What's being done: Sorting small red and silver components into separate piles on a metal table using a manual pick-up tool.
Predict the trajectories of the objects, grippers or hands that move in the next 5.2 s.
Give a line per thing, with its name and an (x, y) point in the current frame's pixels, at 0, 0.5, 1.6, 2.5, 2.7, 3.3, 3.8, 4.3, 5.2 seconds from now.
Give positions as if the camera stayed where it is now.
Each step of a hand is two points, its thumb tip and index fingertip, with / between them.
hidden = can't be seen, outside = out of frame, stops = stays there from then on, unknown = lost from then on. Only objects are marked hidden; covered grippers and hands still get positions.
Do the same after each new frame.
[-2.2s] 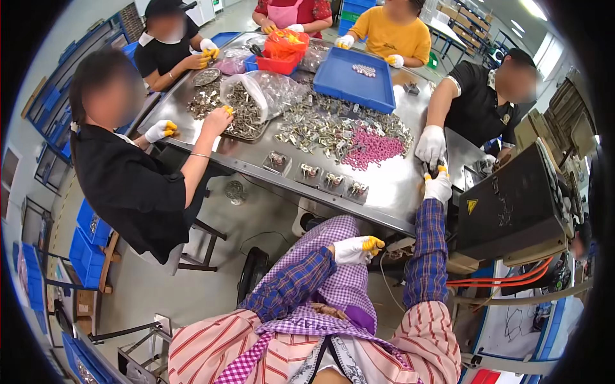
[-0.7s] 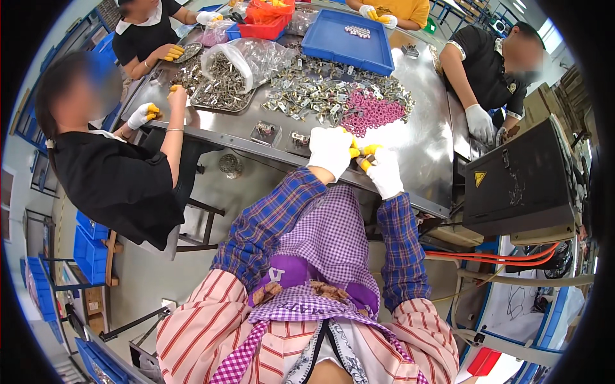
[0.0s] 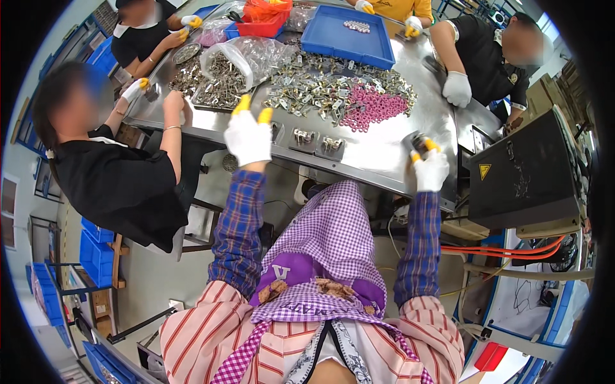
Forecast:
metal assembly jig block: (416, 144) (438, 131) hidden hidden hidden hidden hidden hidden hidden
metal assembly jig block: (332, 147) (332, 147) (332, 147) (332, 147) (332, 147) (385, 164) (386, 162) (424, 126) hidden
metal assembly jig block: (274, 132) (279, 134) (322, 144) (322, 144) (322, 144) (322, 144) (315, 142) (309, 139) (351, 152)
left hand: (267, 111)/(246, 101) (267, 122)/(257, 118) (296, 115)/(296, 109) (344, 172)/(344, 158) (342, 162)/(342, 147) (371, 151)/(367, 146) (357, 138)/(354, 126) (292, 134)/(298, 115) (330, 126)/(328, 122)
right hand: (415, 155)/(426, 147) (435, 140)/(447, 135) (390, 131)/(383, 115) (396, 135)/(398, 128) (392, 155)/(393, 145) (383, 165)/(384, 152) (393, 176)/(396, 156) (425, 142)/(433, 141) (383, 144)/(378, 136)

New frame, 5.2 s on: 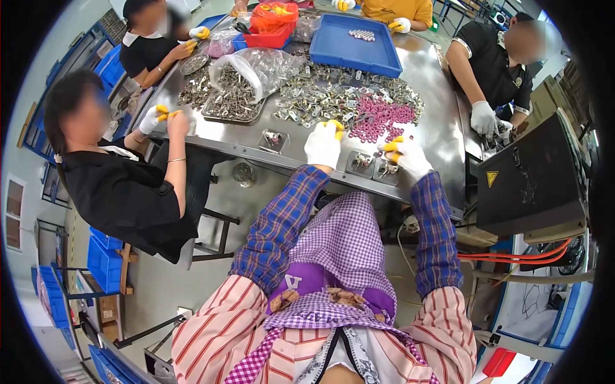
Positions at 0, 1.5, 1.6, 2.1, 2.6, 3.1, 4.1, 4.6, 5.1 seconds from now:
metal assembly jig block: (386, 170) (395, 169) (396, 177) (393, 181) (393, 182) (385, 176) (391, 175) (446, 150) (444, 146)
left hand: (339, 138)/(336, 133) (384, 161)/(374, 157) (387, 163)/(379, 159) (388, 160)/(385, 155) (390, 152)/(389, 136) (366, 191)/(361, 166) (344, 171)/(334, 152) (359, 150)/(350, 138) (338, 118)/(336, 112)
right hand: (391, 154)/(386, 147) (395, 176)/(397, 165) (397, 179)/(400, 166) (393, 186)/(396, 166) (390, 193)/(395, 171) (389, 189)/(394, 167) (394, 188)/(398, 168) (440, 156)/(450, 148) (437, 152)/(447, 146)

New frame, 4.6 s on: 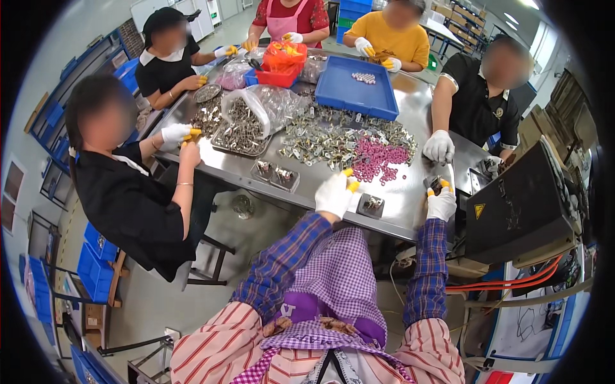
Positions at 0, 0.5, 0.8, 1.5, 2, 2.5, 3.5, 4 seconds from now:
metal assembly jig block: (371, 205) (371, 205) (371, 205) (371, 205) (370, 205) (378, 205) (433, 178) (436, 172)
metal assembly jig block: (284, 178) (284, 178) (284, 178) (284, 178) (284, 178) (284, 178) (321, 188) (384, 207)
metal assembly jig block: (263, 171) (263, 171) (263, 171) (263, 171) (263, 171) (263, 171) (295, 179) (360, 201)
metal assembly jig block: hidden hidden (232, 176) (232, 176) (232, 176) (232, 176) (274, 176) (335, 194)
left hand: (354, 186)/(346, 175) (336, 156)/(334, 150) (334, 160)/(333, 158) (348, 197)/(346, 189) (351, 198)/(347, 194) (371, 192)/(368, 186) (266, 160)/(259, 159) (324, 162)/(323, 155)
right hand: (431, 191)/(441, 182) (428, 187)/(438, 181) (430, 186)/(442, 181) (405, 183)/(407, 178) (380, 205)/(380, 193) (376, 210)/(380, 195) (431, 183)/(441, 178) (431, 181)/(441, 175)

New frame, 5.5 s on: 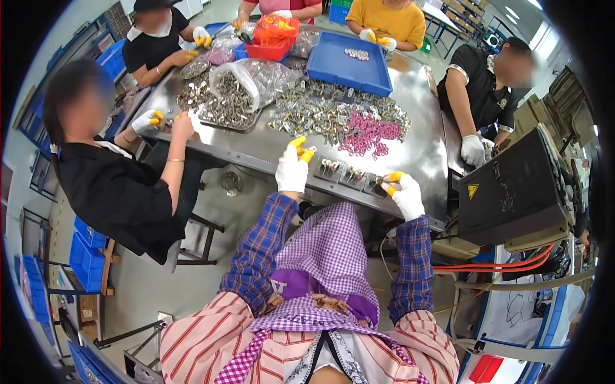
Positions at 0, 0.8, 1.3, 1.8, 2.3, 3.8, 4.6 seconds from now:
metal assembly jig block: (381, 186) (380, 190) (424, 166) (430, 158) hidden hidden hidden
metal assembly jig block: (354, 177) (354, 177) (354, 177) (354, 177) (354, 177) (354, 177) (373, 179)
left hand: (309, 153)/(304, 144) (377, 178)/(373, 167) (399, 290)/(426, 260) (377, 340)/(407, 320) (376, 325)/(400, 313) (268, 125)/(262, 120) (349, 157)/(346, 148)
right hand: (387, 187)/(387, 179) (378, 194)/(382, 177) (422, 172)/(432, 166) (426, 165)/(436, 160) (417, 156)/(424, 153) (392, 181)/(393, 177) (371, 184)/(371, 177)

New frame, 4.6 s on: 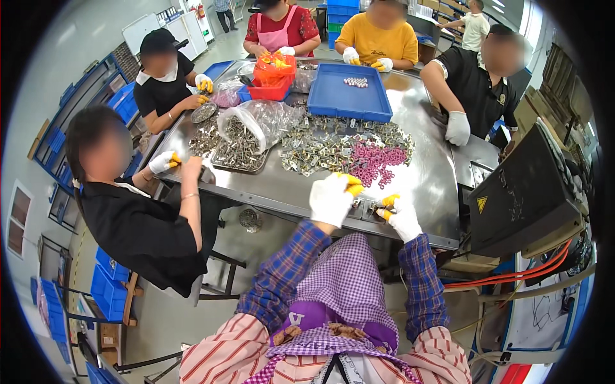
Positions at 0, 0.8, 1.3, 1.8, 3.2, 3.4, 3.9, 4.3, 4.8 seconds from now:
metal assembly jig block: (379, 209) (381, 214) (436, 178) hidden hidden hidden hidden hidden hidden
metal assembly jig block: (357, 205) (357, 205) (357, 205) (357, 205) (364, 234) (366, 237) (378, 223) (427, 183) (429, 178)
metal assembly jig block: (327, 200) (327, 200) (327, 200) (327, 200) hidden hidden hidden (355, 207) (378, 213)
metal assembly jig block: hidden (277, 191) (292, 193) (326, 201) (324, 201) (324, 201) (324, 201) (332, 202) (354, 208)
left hand: (355, 189)/(352, 181) (365, 195)/(355, 167) (281, 181)/(271, 181) (310, 184)/(305, 180) (371, 193)/(366, 189) (376, 197)/(369, 193) (377, 203)/(369, 184) (321, 191)/(313, 186) (329, 170)/(325, 161)
right hand: (381, 213)/(381, 205) (389, 219)/(389, 202) (434, 184)/(443, 175) (440, 182)/(451, 175) (386, 207)/(386, 198) (385, 205)/(386, 194) (384, 222)/(385, 205) (428, 184)/(437, 177) (430, 181)/(438, 172)

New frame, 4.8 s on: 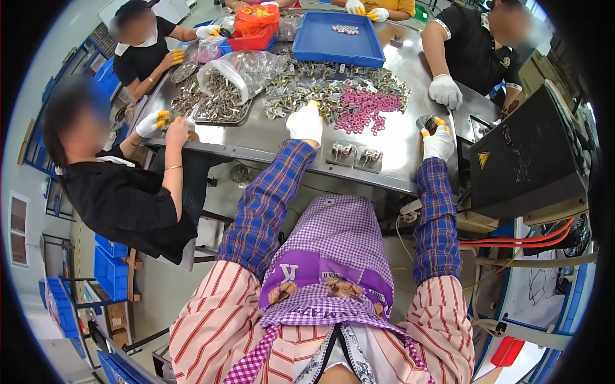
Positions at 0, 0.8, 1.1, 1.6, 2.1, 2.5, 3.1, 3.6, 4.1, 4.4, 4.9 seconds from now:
metal assembly jig block: (368, 158) (368, 158) (368, 158) (368, 158) (368, 158) (368, 158) (380, 160) (382, 160) (432, 128) (433, 130) (441, 121)
left hand: (319, 115)/(314, 107) (330, 139)/(325, 135) (329, 146)/(325, 140) (325, 145)/(319, 139) (328, 147)/(323, 139) (325, 145)/(321, 138) (371, 145)/(367, 140) (367, 142)/(364, 129) (320, 129)/(320, 119) (316, 127)/(310, 120) (346, 144)/(345, 140)
right hand: (428, 131)/(437, 123) (428, 130)/(438, 125) (428, 131)/(439, 125) (424, 127)/(436, 118) (390, 131)/(395, 126) (392, 153)/(395, 146) (383, 162)/(384, 153) (387, 168)/(390, 153) (427, 135)/(440, 140) (422, 137)/(432, 129) (433, 133)/(444, 125)

